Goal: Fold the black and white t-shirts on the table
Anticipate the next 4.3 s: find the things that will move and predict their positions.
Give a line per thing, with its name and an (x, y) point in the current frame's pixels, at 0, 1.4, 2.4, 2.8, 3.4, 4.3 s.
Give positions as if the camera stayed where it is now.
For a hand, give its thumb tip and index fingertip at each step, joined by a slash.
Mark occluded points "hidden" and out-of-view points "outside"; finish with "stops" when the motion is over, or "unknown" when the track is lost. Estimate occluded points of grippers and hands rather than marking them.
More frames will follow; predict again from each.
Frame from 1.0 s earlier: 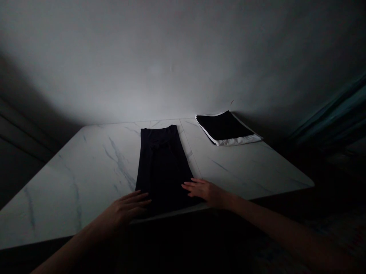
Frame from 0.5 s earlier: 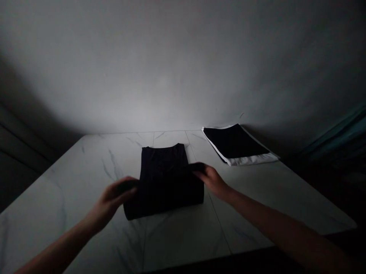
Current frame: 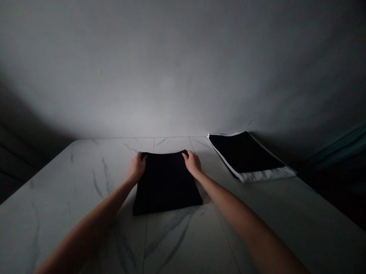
dark navy t-shirt: (166, 183) (167, 177) (162, 180) (187, 170) (234, 148) (233, 152)
left hand: (146, 156)/(145, 155) (162, 205)/(165, 188) unknown
right hand: (184, 154)/(185, 155) (176, 202)/(178, 183) (175, 162)/(180, 160) (200, 156)/(200, 150) (248, 130)/(246, 129) (253, 146)/(252, 144)

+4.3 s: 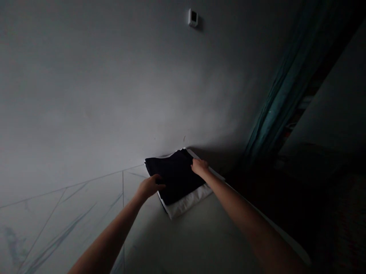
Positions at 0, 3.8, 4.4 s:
right hand: (189, 164)/(189, 162) (206, 170)/(210, 170) (198, 178)/(201, 177)

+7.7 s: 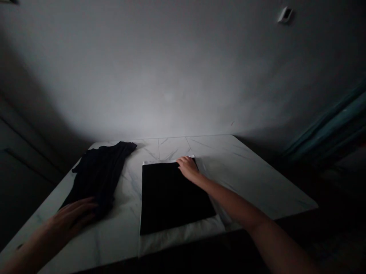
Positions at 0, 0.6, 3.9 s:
black t-shirt: (173, 195) (177, 196) (111, 205)
left hand: (104, 206)/(111, 204) (160, 186)/(160, 180) (97, 204)/(107, 202)
right hand: (177, 170)/(174, 167) (198, 161)/(196, 158) (182, 166)/(179, 163)

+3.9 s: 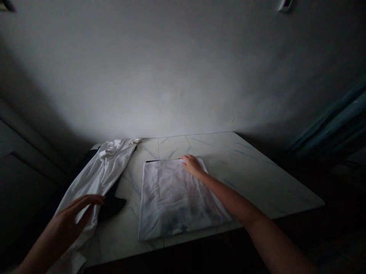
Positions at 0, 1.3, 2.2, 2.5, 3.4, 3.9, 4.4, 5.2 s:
white t-shirt with blue print: (180, 196) (158, 172) outside stops
black t-shirt with white neck label: hidden (176, 220) (176, 220) (175, 197) (119, 85) (51, 172) (63, 209) (63, 209)
right hand: (182, 164)/(179, 162) (180, 138)/(179, 134) (142, 207)/(135, 199) (187, 159)/(189, 158) (155, 72)/(154, 66) (114, 175)/(106, 168) (131, 232)/(123, 222) (204, 181)/(203, 174)

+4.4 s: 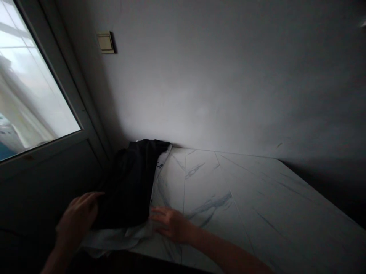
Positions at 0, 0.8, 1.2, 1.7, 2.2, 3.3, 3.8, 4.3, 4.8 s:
black t-shirt with white neck label: (127, 186) (127, 186) (127, 186) (127, 186) (115, 194) (196, 196) (185, 195) (186, 179) (207, 173)
right hand: (154, 231)/(149, 218) (232, 207)/(231, 198) (233, 207)/(232, 196) (232, 205)/(231, 197) (143, 192)/(136, 173) (241, 225)/(239, 221) (199, 156)/(199, 157) (193, 156)/(196, 157) (253, 106)/(254, 107)

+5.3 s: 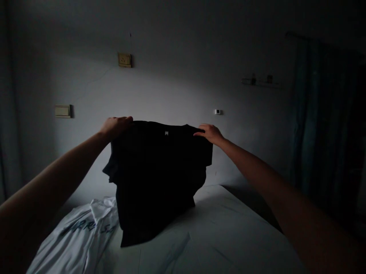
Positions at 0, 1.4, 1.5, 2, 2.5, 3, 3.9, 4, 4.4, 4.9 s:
black t-shirt with white neck label: (159, 175) (160, 224) (160, 223) (168, 244) (166, 241) (168, 249) (169, 268) (169, 262) (166, 241) (167, 240)
right hand: (193, 132)/(198, 132) (213, 150)/(214, 153) (205, 161)/(205, 163) (189, 198)/(186, 198) (173, 199)/(172, 195) (173, 207)/(175, 200) (204, 205)/(210, 204) (205, 205)/(210, 203) (174, 193)/(176, 191) (173, 192)/(175, 189)

